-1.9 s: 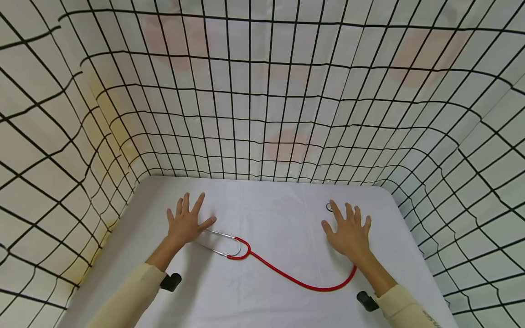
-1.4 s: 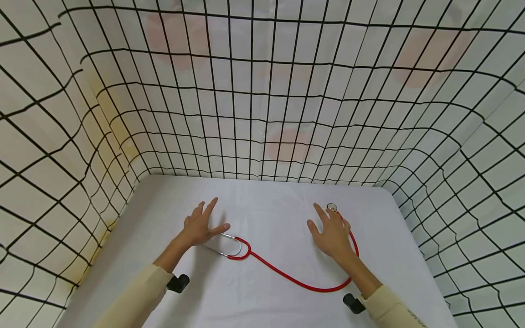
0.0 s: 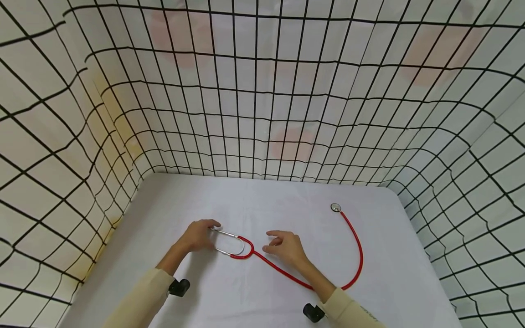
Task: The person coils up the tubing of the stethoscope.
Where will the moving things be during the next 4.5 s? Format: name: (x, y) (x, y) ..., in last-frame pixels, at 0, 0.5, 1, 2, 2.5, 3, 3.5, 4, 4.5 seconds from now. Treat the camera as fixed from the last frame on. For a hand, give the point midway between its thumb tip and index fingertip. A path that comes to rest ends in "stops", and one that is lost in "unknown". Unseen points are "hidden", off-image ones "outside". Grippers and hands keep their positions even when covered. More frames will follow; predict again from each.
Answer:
red stethoscope: (253, 251) (253, 251) (253, 251) (256, 237) (266, 227) (275, 224) (279, 220) (279, 219) (271, 217)
left hand: (221, 237) (219, 240) (220, 240) (225, 239) (230, 233) (235, 231) (238, 223) (239, 218) (232, 222)
right hand: (268, 241) (264, 253) (265, 256) (270, 241) (281, 231) (290, 229) (293, 229) (292, 235) (305, 227)

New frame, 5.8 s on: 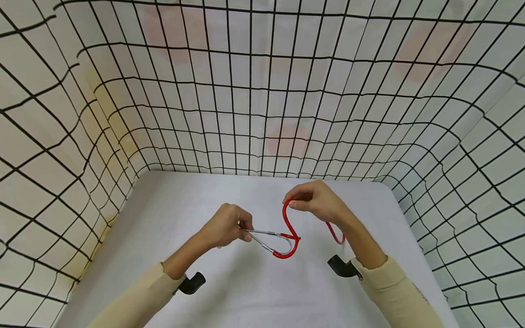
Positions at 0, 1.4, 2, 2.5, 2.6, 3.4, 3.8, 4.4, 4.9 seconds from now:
red stethoscope: (294, 237) (289, 201) (272, 188) (256, 185) (256, 186) (269, 208) (275, 218) (288, 228) (288, 212)
left hand: (255, 238) (266, 216) (256, 205) (244, 202) (244, 203) (255, 222) (260, 229) (276, 239) (275, 226)
right hand: (291, 204) (272, 215) (269, 224) (279, 226) (279, 226) (272, 219) (271, 214) (278, 202) (281, 215)

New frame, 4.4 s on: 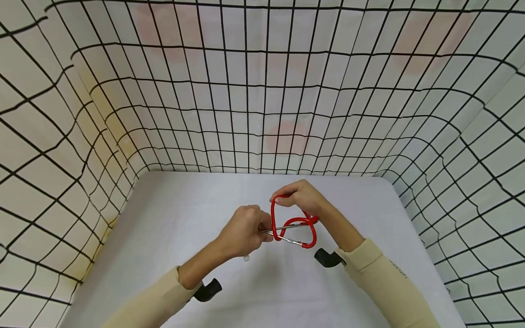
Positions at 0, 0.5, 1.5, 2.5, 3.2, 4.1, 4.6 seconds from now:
red stethoscope: (287, 225) (288, 210) (260, 190) (256, 195) (288, 223) (283, 203) (269, 196)
left hand: (276, 237) (274, 224) (252, 203) (246, 212) (276, 235) (274, 214) (262, 203)
right hand: (277, 200) (281, 212) (272, 223) (274, 215) (284, 197) (282, 205) (279, 214)

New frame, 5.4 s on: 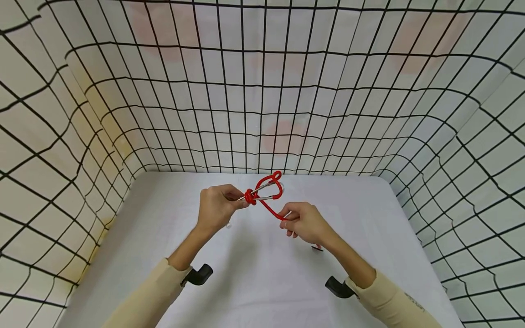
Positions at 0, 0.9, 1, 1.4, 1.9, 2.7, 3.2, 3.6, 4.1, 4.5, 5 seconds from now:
red stethoscope: (258, 190) (253, 192) (254, 192) (255, 197) (269, 211) (286, 220) (288, 222) (289, 219) (277, 200) (264, 194) (250, 188)
left hand: (250, 200) (247, 202) (246, 203) (249, 209) (260, 218) (276, 228) (278, 229) (281, 226) (269, 207) (257, 201) (243, 196)
right hand: (284, 222) (278, 224) (276, 223) (275, 215) (273, 200) (289, 199) (296, 200) (289, 202) (280, 205) (274, 213) (275, 220)

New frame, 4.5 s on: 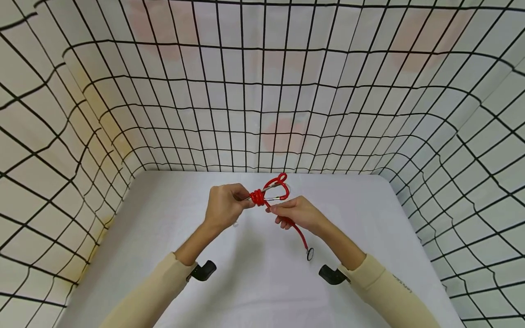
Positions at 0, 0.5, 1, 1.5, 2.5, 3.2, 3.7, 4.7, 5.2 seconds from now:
red stethoscope: (264, 193) (250, 187) (247, 189) (243, 191) (273, 219) (281, 221) (272, 204) (257, 193) (253, 190)
left hand: (256, 200) (243, 195) (239, 196) (236, 199) (263, 226) (270, 227) (263, 209) (248, 199) (243, 194)
right hand: (274, 212) (275, 220) (273, 228) (289, 222) (278, 190) (283, 206) (281, 210) (277, 225) (274, 230)

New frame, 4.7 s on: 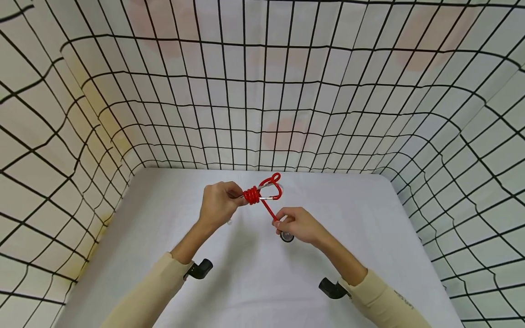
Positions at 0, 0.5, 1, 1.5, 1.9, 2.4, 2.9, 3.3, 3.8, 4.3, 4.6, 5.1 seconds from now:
red stethoscope: (258, 192) (254, 189) (253, 194) (258, 200) (262, 203) (262, 200) (262, 199) (262, 199) (262, 199) (264, 202) stops
left hand: (249, 198) (244, 193) (244, 199) (251, 204) (254, 207) (255, 204) (254, 202) (253, 202) (255, 202) (255, 204) stops
right hand: (278, 224) (275, 230) (271, 217) (268, 203) (275, 197) (280, 190) (279, 193) (276, 195) (279, 196) (278, 200) stops

